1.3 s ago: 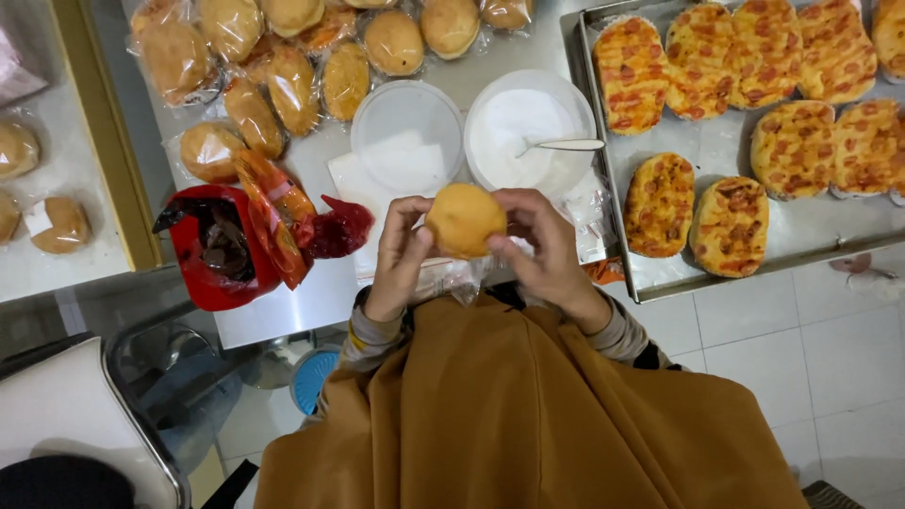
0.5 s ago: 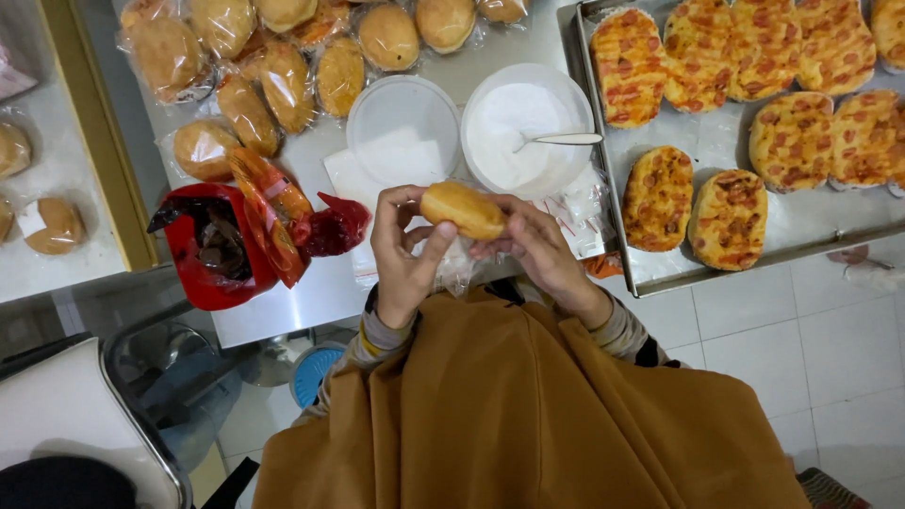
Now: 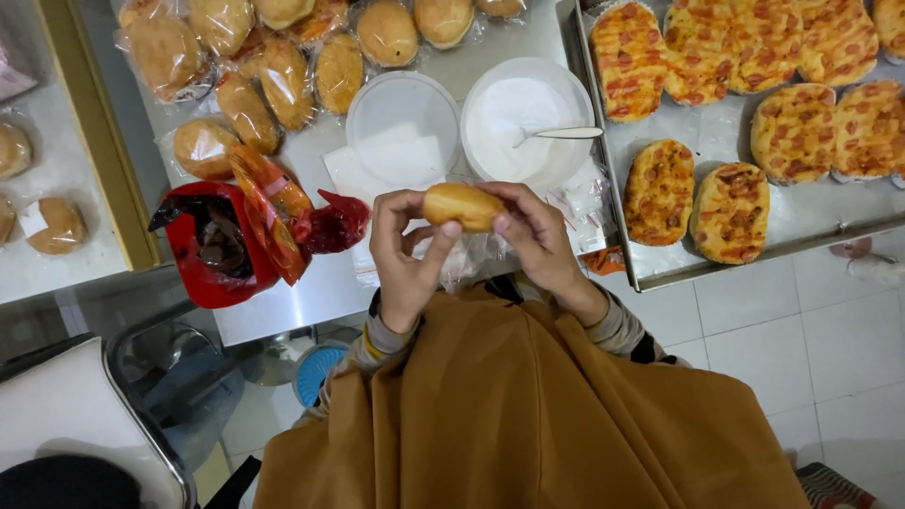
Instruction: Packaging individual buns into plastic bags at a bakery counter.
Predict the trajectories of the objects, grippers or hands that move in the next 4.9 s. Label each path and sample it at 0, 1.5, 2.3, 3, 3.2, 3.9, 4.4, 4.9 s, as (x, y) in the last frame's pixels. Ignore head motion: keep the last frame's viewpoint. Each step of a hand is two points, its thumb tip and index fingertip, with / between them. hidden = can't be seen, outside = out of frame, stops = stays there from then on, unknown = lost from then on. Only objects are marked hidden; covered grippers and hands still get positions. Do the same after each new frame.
round golden bun: (462, 206) (506, 203) (491, 231) (448, 271) (412, 270) (328, 309) (314, 323) (309, 330)
clear plastic bun bag: (464, 264) (464, 264) (448, 267) (438, 282) (401, 280) (302, 326) (286, 341) (282, 349)
left hand: (455, 222)/(424, 200) (458, 228)/(434, 205) (446, 292)/(438, 232) (441, 292)/(451, 244) (427, 293)/(413, 240) (352, 309)/(327, 292) (338, 324)/(305, 313) (327, 350)/(304, 320)
right hand: (494, 215)/(480, 186) (504, 227)/(509, 176) (504, 233)/(496, 196) (451, 243)/(426, 245) (438, 260)/(424, 252) (348, 321)/(347, 321) (339, 327)/(336, 332) (327, 345)/(321, 341)

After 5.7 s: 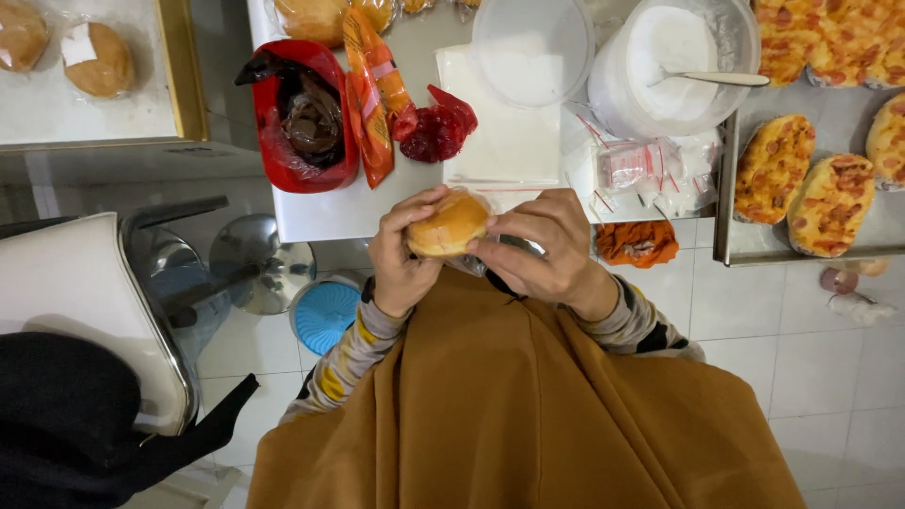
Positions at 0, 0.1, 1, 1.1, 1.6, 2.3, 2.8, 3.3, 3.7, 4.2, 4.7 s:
round golden bun: (447, 226) (446, 225) (319, 249) (300, 241) (214, 165) (200, 148) (198, 142) (210, 145) (233, 155) (240, 161) (247, 164)
clear plastic bun bag: (455, 230) (453, 228) (316, 244) (297, 237) (208, 157) (200, 139) (206, 136) (220, 139) (243, 149) (252, 155) (256, 158)
chocolate piping bag: (310, 117) (310, 117) (310, 117) (303, 120) (285, 130) (276, 120) (273, 118) (283, 117) (291, 127) (296, 132) (298, 134)
left hand: (460, 235)/(431, 211) (457, 242)/(434, 207) (276, 259)/(309, 218) (250, 252)/(285, 210) (135, 146)/(208, 133) (124, 121)/(193, 112) (131, 121)/(175, 102) (159, 120)/(196, 106) (197, 122)/(227, 103) (209, 126)/(241, 105) (206, 131)/(241, 112)
right hand: (473, 240)/(475, 246) (463, 246)/(466, 233) (313, 123)/(335, 88) (307, 115)/(338, 86) (299, 117)/(291, 113) (246, 152)/(244, 137) (251, 151)/(268, 131) (269, 170)/(281, 136) (286, 179)/(302, 168) (292, 183)/(321, 180) (297, 178)/(311, 174)

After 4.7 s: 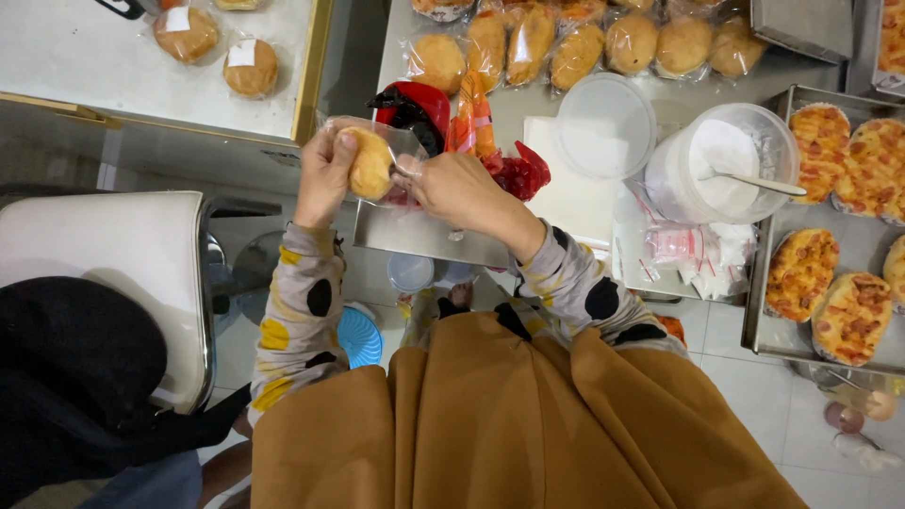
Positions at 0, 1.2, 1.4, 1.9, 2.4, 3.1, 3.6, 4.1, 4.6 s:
round golden bun: (368, 163) (345, 187) (333, 175) (324, 169) (322, 163) (331, 163) (327, 161) (376, 186) (502, 217)
clear plastic bun bag: (376, 160) (342, 176) (330, 163) (335, 161) (331, 159) (340, 159) (335, 153) (372, 173) (503, 206)
chocolate piping bag: (420, 147) (405, 148) (408, 132) stops
left hand: (352, 128)/(374, 123) (308, 182)/(348, 159) (301, 166)/(323, 138) (311, 165)/(308, 126) (337, 164)/(307, 119) (335, 154)/(316, 123) (322, 142)/(318, 122) (334, 179)/(385, 145) (465, 199)/(513, 188)
right hand: (405, 183)/(415, 183) (411, 136)/(397, 123) (379, 172)/(377, 155) (371, 175)/(379, 163) (373, 174)/(375, 166) (371, 166)/(364, 164) (371, 153)/(369, 144) (466, 130)/(482, 85) (601, 238)/(618, 215)

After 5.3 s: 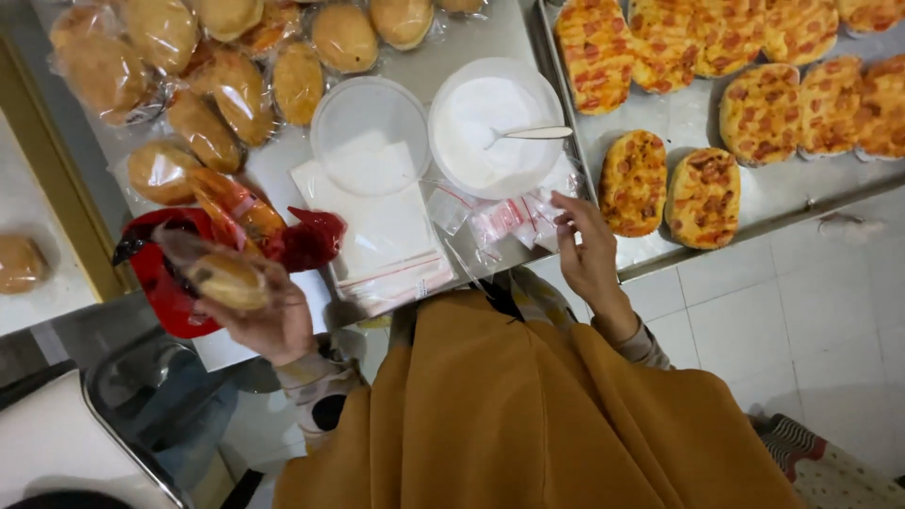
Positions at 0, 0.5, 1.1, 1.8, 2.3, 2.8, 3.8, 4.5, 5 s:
round golden bun: (229, 281) (140, 380) (213, 288) (254, 253) (306, 272) (243, 274) (419, 222) (434, 212) (410, 216)
clear plastic bun bag: (212, 270) (113, 374) (199, 275) (246, 237) (299, 254) (232, 260) (420, 212) (434, 197) (408, 207)
orange cloth: (599, 239) (599, 239) (599, 239) (599, 239) (635, 406) (528, 284) (516, 277) stops
left hand: (201, 301)/(208, 260) (114, 417)/(114, 353) (175, 311)/(215, 253) (215, 262)/(275, 215) (261, 276)/(327, 226) (196, 280)/(239, 219) (390, 222)/(412, 197) (399, 217)/(423, 168) (363, 199)/(415, 163)
right hand: (564, 222)/(553, 200) (445, 253)/(442, 226) (464, 320)/(473, 294) (608, 366)/(607, 370) (645, 356)/(660, 363) (542, 329)/(546, 309) (554, 197)/(561, 189) (520, 150)/(510, 116) (519, 137)/(507, 163)

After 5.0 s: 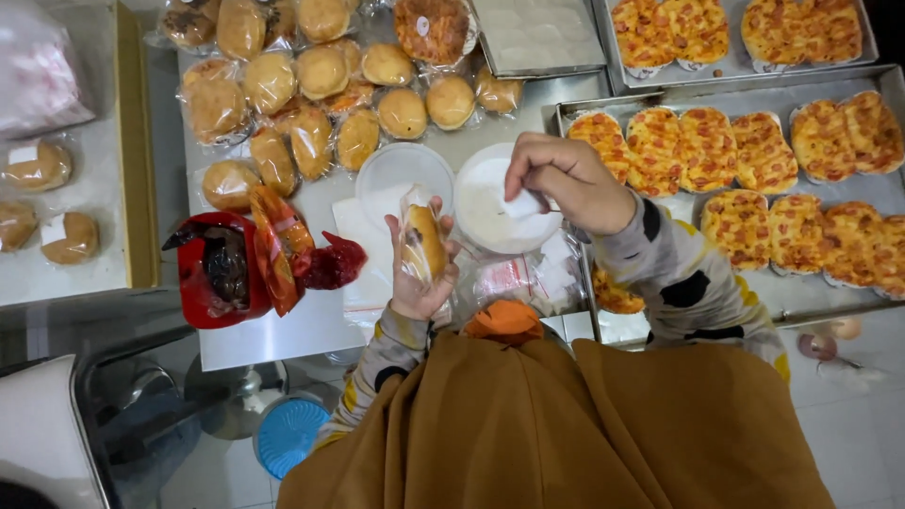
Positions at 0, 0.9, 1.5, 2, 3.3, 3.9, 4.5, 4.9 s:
round golden bun: (423, 242) (414, 229) (438, 234) (458, 199) (425, 107) (435, 130) (438, 166) (435, 165)
clear plastic bun bag: (423, 233) (429, 227) (436, 225) (464, 192) (439, 84) (449, 104) (444, 145) (443, 152)
small white sugar sachet: (523, 202) (477, 214) (541, 165) (505, 185) (440, 148) (448, 167) (459, 188) (448, 192)
left hand: (387, 220)/(436, 199) (400, 238)/(392, 196) (399, 220)/(442, 200) (409, 198)/(444, 160) (414, 125)/(412, 83) (421, 154)/(405, 104) (439, 184)/(401, 144) (419, 191)/(393, 150)
right hand: (520, 174)/(509, 192) (467, 228)/(472, 216) (527, 161)/(521, 136) (517, 169)/(489, 117) (463, 145)/outside (515, 116)/outside (480, 112)/outside (495, 182)/(489, 98)

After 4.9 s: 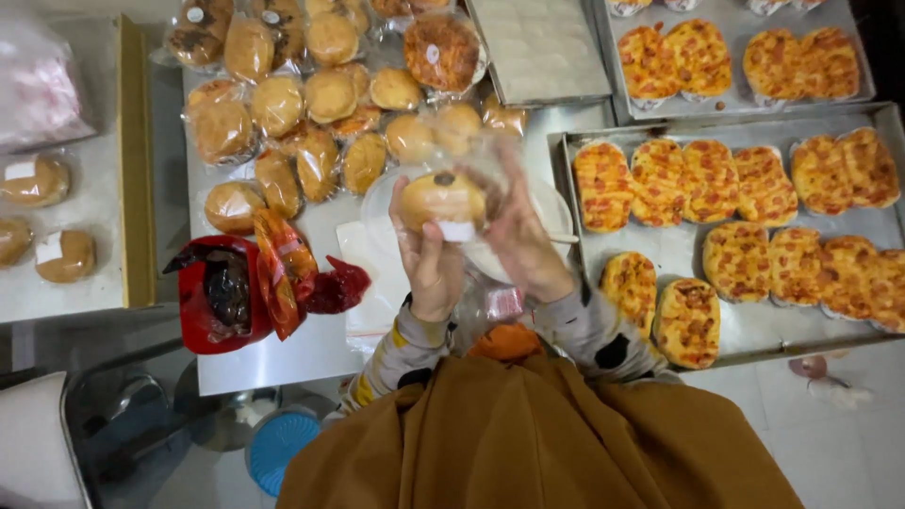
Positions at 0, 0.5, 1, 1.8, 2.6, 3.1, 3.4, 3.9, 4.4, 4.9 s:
round golden bun: (443, 202) (454, 250) (445, 270) (430, 275) (392, 262) (398, 276) (398, 278) (398, 281) (378, 270) (398, 281)
clear plastic bun bag: (451, 189) (452, 247) (449, 269) (431, 269) (390, 258) (399, 281) (399, 282) (400, 283) (381, 272) (398, 281)
small white sugar sachet: (455, 229) (466, 272) hidden hidden hidden hidden hidden hidden (391, 271) (398, 280)
left hand: (426, 226)/(399, 182) (402, 219)/(414, 219) (413, 242)/(420, 242) (425, 255)/(419, 256) (317, 255)/(325, 255) (352, 294)/(354, 301) (359, 299)/(357, 306) (358, 307)/(353, 303) (389, 276)/(357, 246) (343, 266)/(374, 240)
right hand: (506, 229)/(498, 136) (454, 289)/(487, 183) (523, 203)/(487, 234) (445, 252)/(418, 215) (427, 227)/(419, 226) (435, 278)/(434, 282) (436, 276)/(440, 287) (429, 280)/(432, 287) (435, 265)/(427, 278) (405, 228)/(402, 232)

